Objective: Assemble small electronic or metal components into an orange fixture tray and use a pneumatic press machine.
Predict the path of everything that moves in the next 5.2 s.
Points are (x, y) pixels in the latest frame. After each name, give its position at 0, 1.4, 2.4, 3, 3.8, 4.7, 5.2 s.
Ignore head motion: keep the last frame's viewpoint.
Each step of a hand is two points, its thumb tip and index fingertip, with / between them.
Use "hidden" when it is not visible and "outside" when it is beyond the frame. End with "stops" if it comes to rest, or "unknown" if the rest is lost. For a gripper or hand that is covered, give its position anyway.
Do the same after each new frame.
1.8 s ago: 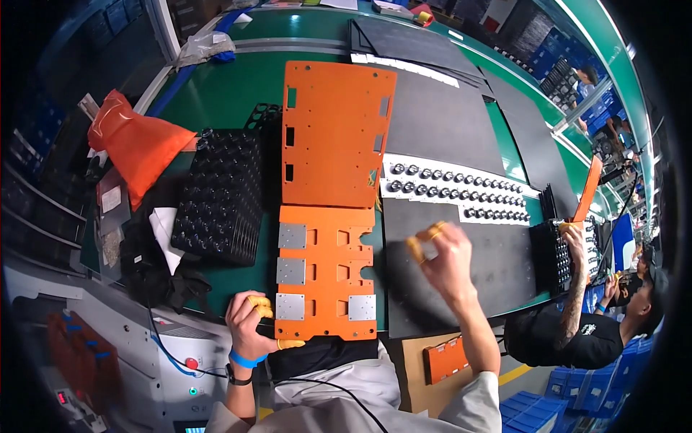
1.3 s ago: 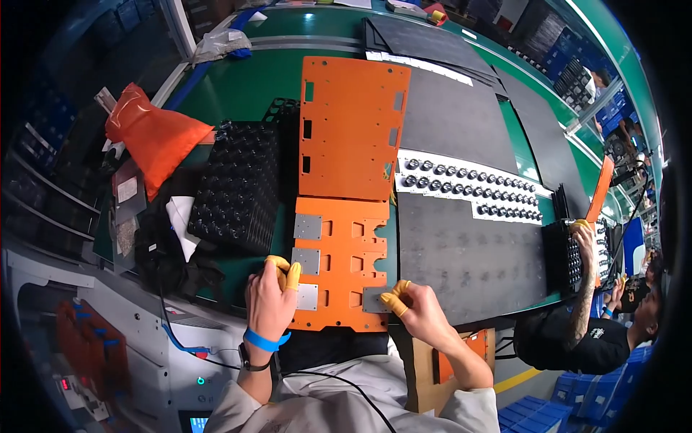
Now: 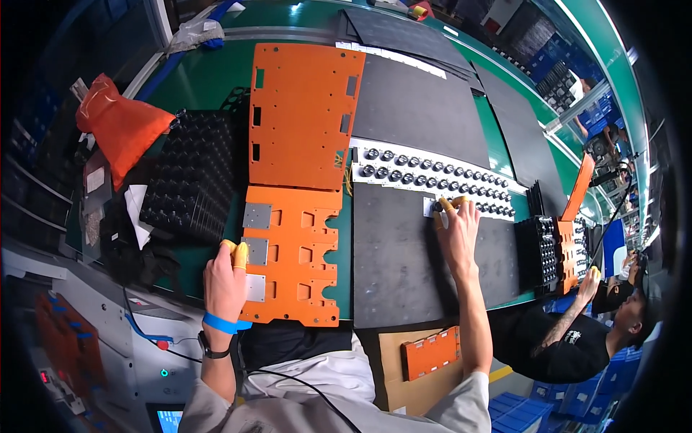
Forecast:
square metal plate with black lens: (253, 288) (253, 288) (265, 312) (295, 310) (275, 302) (315, 287) (413, 205)
square metal plate with black lens: (255, 251) (262, 255) (280, 267) (362, 243) (425, 199) stops
left hand: (240, 250)/(233, 251) (249, 255)/(239, 256) (263, 281)/(279, 277) (299, 280)/(312, 280) (292, 264)/(293, 289) (288, 266)/(297, 251) (261, 234)/(242, 216)
right hand: (438, 216)/(443, 199) (348, 269)/(342, 248) (317, 276)/(315, 248) (370, 257)/(378, 240) (431, 207)/(434, 191) (325, 297)/(326, 276) (421, 212)/(422, 195)

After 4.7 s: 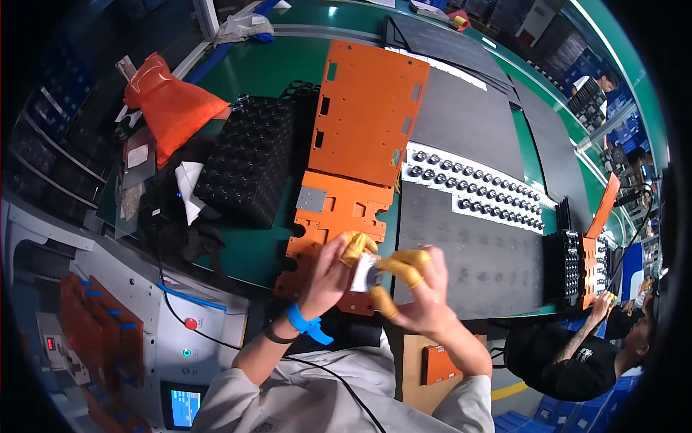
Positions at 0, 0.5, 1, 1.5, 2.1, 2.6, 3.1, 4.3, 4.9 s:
square metal plate with black lens: (368, 274) (455, 209) (455, 203) stops
square metal plate with black lens: (310, 199) (310, 199) (315, 199) (316, 200) (331, 200) (395, 224) (443, 203) stops
white square circuit plate: hidden hidden hidden hidden hidden hidden hidden (472, 74) (470, 96)
left hand: (345, 251)/(354, 239) (316, 221)/(299, 202) (302, 215)/(292, 202) (302, 201)/(291, 200) (309, 207)/(317, 201) (364, 247)/(371, 240) (355, 256)/(363, 247) (352, 274)/(358, 264) (362, 264)/(367, 250)
right hand: (376, 284)/(383, 262) (462, 217)/(464, 202) (462, 211)/(465, 195) (456, 209)/(464, 196) (457, 215)/(461, 201) (403, 234)/(414, 216) (447, 208)/(450, 194) (455, 87)/(471, 80) (450, 125)/(466, 110)

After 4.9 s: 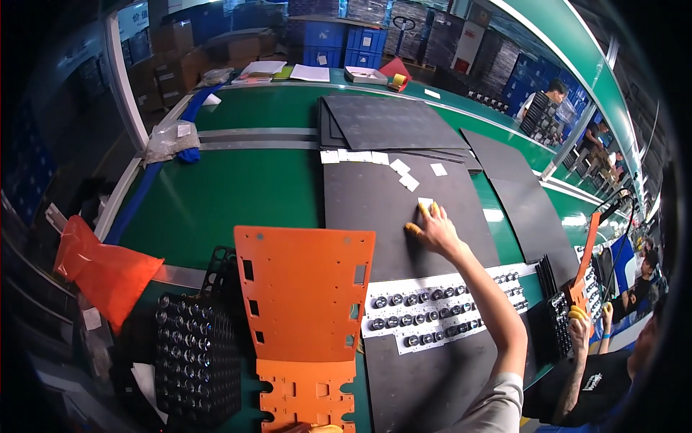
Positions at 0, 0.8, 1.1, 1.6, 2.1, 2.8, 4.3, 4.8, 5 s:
white square circuit plate: (426, 205) (411, 242) (411, 242) (411, 242) (411, 242) (411, 242) hidden (411, 273) (410, 271)
white square circuit plate: (438, 169) (438, 169) (438, 169) (438, 169) (428, 173) hidden (436, 242) stops
white square circuit plate: (379, 158) (383, 161) (396, 182) (386, 232) stops
white square circuit plate: (399, 167) (406, 173) (418, 194) (415, 239) stops
white square circuit plate: (409, 182) (415, 186) (432, 206) (428, 238) (428, 238) (428, 238) (375, 315) (381, 352) (383, 353)
white square circuit plate: (364, 156) (364, 156) (364, 156) (364, 156) (364, 156) (369, 172) (401, 242) stops
left hand: outside/(336, 429) outside/(330, 426) outside/(335, 426) outside/(335, 427) (320, 431)/(326, 422) (326, 430)/(327, 424) (353, 319)/(387, 318) (383, 330)/(407, 343) (384, 329)/(408, 343)
right hand: (407, 227)/(421, 201) (374, 177)/(387, 162) (393, 199)/(401, 183) (413, 216)/(414, 210) (413, 180)/(426, 176) (361, 191)/(369, 177) (394, 317)/(396, 312) (408, 265)/(430, 259) (400, 269)/(424, 260)

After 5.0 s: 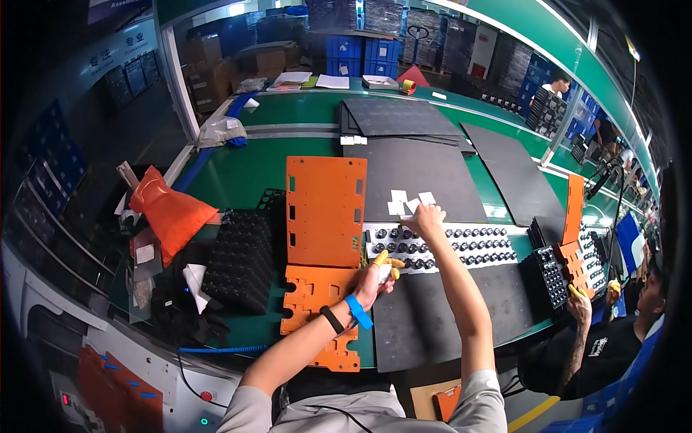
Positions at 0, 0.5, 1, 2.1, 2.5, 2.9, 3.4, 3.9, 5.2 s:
white square circuit plate: (408, 221) (409, 211) (382, 250) (386, 279) hidden hidden hidden hidden hidden
white square circuit plate: (396, 208) (396, 208) (396, 208) (403, 263) (405, 280) (408, 279) (410, 279) hidden hidden
white square circuit plate: (414, 206) (414, 206) (414, 206) (414, 206) (414, 206) (414, 206) (420, 202) (396, 263) hidden
white square circuit plate: (399, 196) (399, 196) (399, 196) (399, 196) (399, 196) (399, 196) (399, 196) (399, 196) (402, 278)
left hand: (382, 249)/(402, 266) (378, 247)/(405, 260) (364, 249)/(400, 258) (372, 253)/(402, 267) (381, 255)/(402, 270) (385, 261)/(407, 268) (390, 261)/(410, 264) (382, 253)/(400, 253) (392, 265)/(410, 262)
right hand: (401, 221)/(420, 216) (401, 211)/(418, 207) (379, 258)/(394, 243) (409, 237)/(411, 231) (416, 225)/(417, 220) (422, 208)/(426, 208) (426, 208)/(429, 210) (394, 258)/(396, 256) (407, 234)/(409, 239)

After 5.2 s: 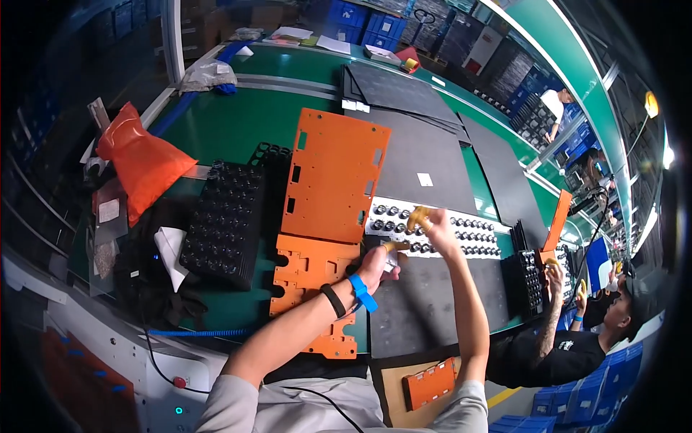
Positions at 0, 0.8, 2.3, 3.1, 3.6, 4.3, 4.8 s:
white square circuit plate: (425, 180) (426, 178) (255, 330) (255, 328) (300, 322) (296, 324) (303, 307)
small black lens holder: hidden hidden (226, 165) (283, 312) (302, 301) (299, 314) (310, 302)
left hand: (388, 246)/(406, 245) (420, 250)/(424, 258) (241, 309)/(274, 298) (249, 332)/(245, 279) (294, 330)/(277, 280) (279, 313)/(290, 285) (300, 307)/(290, 279)
right hand: (409, 216)/(409, 221) (431, 182)/(430, 183) (220, 172)/(238, 164) (295, 318)/(279, 302) (314, 311)/(300, 287) (321, 323)/(305, 301) (313, 318)/(313, 290)

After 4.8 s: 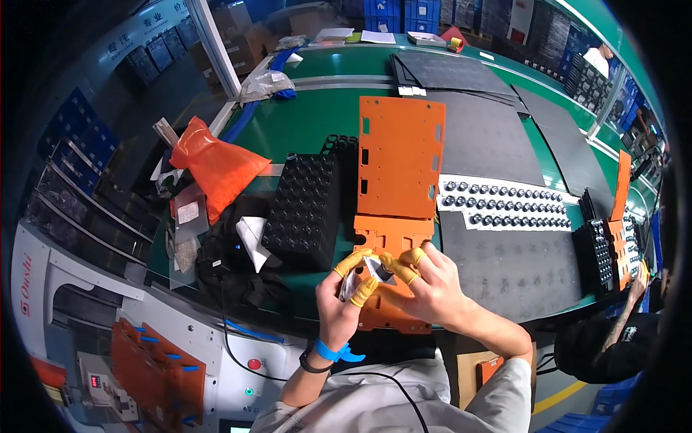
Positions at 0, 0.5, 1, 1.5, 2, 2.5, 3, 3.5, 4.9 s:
white square circuit plate: (375, 270) (444, 239) (430, 244) (424, 246) (425, 245) hidden hidden hidden (418, 244)
white square circuit plate: hidden hidden hidden hidden (361, 277) (348, 290) (344, 290) (337, 282) (371, 296)
small black lens holder: hidden hidden hidden hidden hidden (303, 160) (300, 145) (344, 264) (378, 294)
left hand: (374, 277)/(365, 252) (378, 267)/(378, 252) (370, 265)/(374, 252) (369, 265)/(375, 254) (363, 278)/(370, 265) (339, 281)/(358, 272) (331, 285)/(351, 271) (325, 282)/(336, 261) (391, 307)/(367, 280)
right hand: (387, 288)/(387, 259) (448, 236)/(448, 237) (432, 243)/(440, 255) (425, 245)/(432, 261) (429, 244)/(448, 245) (305, 167)/(309, 152) (295, 152)/(298, 141) (353, 272)/(343, 252) (382, 300)/(382, 286)

